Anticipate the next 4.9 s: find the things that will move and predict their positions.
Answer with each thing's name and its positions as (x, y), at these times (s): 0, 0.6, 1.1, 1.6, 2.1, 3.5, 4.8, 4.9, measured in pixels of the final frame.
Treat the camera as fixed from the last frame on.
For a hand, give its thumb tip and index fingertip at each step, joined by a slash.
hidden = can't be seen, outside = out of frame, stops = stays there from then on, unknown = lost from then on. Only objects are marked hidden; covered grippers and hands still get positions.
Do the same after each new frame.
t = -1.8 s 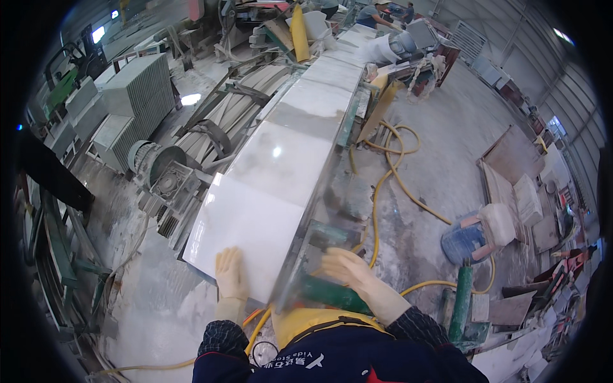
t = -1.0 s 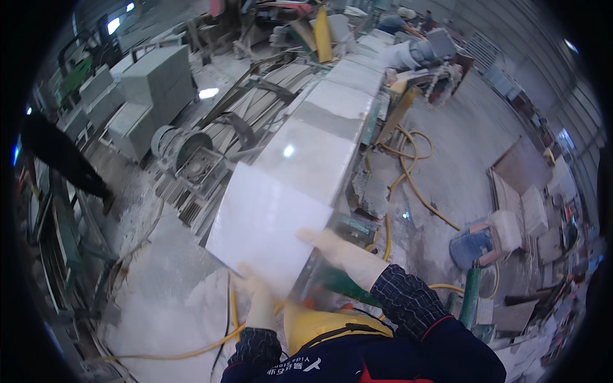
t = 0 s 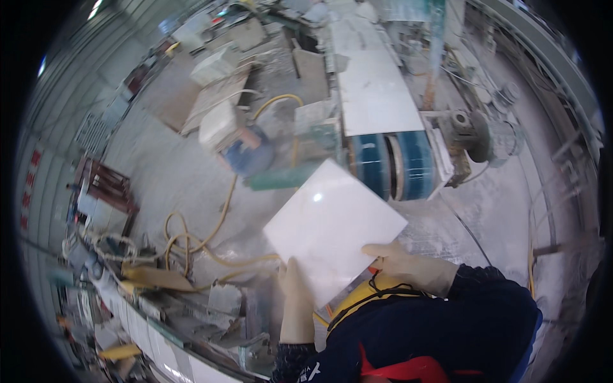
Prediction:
white square marble tile: (333, 230) (404, 172) (399, 154) (400, 148) (398, 146) (369, 174) (356, 179) (356, 179)
left hand: (293, 261)/(293, 252) (353, 209)/(357, 207) (352, 203)/(354, 206) (351, 194)/(352, 197) (326, 202)/(324, 199) outside stops
right hand: (364, 256)/(359, 245) (405, 233)/(403, 225) (407, 216)/(400, 211) (406, 206)/(400, 204) (400, 210)/(398, 205) (416, 176)/(409, 177) (381, 201)/(379, 206) (370, 208)/(368, 212)

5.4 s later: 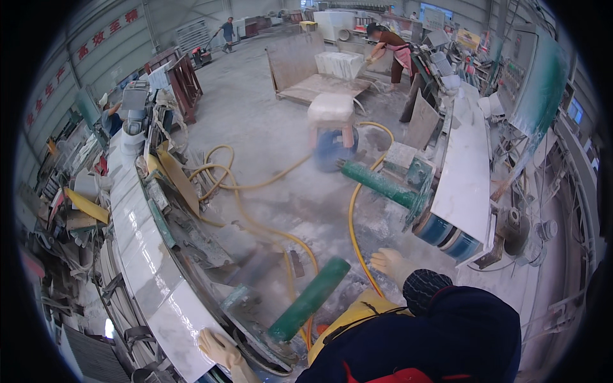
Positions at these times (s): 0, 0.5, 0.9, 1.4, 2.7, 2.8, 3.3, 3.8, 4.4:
left hand: (215, 335)/(204, 330) (201, 324)/(188, 321) (201, 328)/(191, 324) (201, 331)/(194, 327) (207, 338)/(198, 333) (208, 339)/(198, 334) (208, 341)/(201, 336) (210, 343)/(202, 338) (213, 346)/(204, 340)
right hand: (380, 249)/(378, 250) (379, 246)/(379, 247) (338, 237)/(337, 237) (321, 258)/(319, 257) stops

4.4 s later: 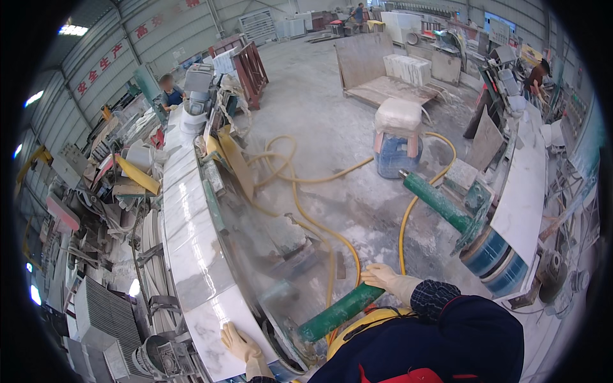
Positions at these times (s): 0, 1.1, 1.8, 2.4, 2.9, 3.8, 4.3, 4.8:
white marble tile with grey mottling: (226, 331) (226, 331) (200, 356) (187, 359) (181, 370) (207, 382) (384, 301) (523, 255)
left hand: (239, 331)/(231, 324) (245, 338)/(236, 330) (247, 354)/(237, 351) (251, 354)/(238, 351) (253, 358)/(241, 355) outside/(258, 382) (260, 330)/(261, 321) (448, 249)/(444, 250)

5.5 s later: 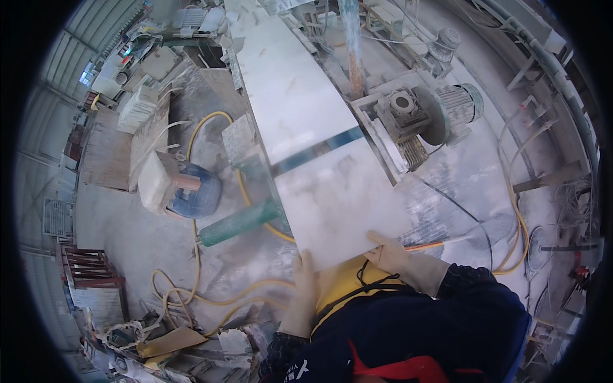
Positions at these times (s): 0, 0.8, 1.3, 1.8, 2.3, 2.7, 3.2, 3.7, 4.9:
white marble tile with grey mottling: (340, 203) (337, 186) (332, 183) (332, 181) (331, 179) (330, 176) (327, 171) (325, 170) (330, 159)
left hand: (306, 251)/(308, 247) (303, 229)/(307, 226) (309, 239)/(308, 233) (290, 265)/(295, 259) (306, 237)/(306, 230) (310, 237)/(309, 230) (303, 236)/(308, 235) (295, 238)/(296, 235) outside
right hand: (370, 241)/(366, 234) (365, 215)/(359, 212) (360, 215)/(356, 211) (358, 216)/(354, 211) (352, 221)/(351, 203) (355, 217)/(351, 212) (353, 219)/(352, 203) (348, 207)/(347, 199) (331, 208)/(327, 207)

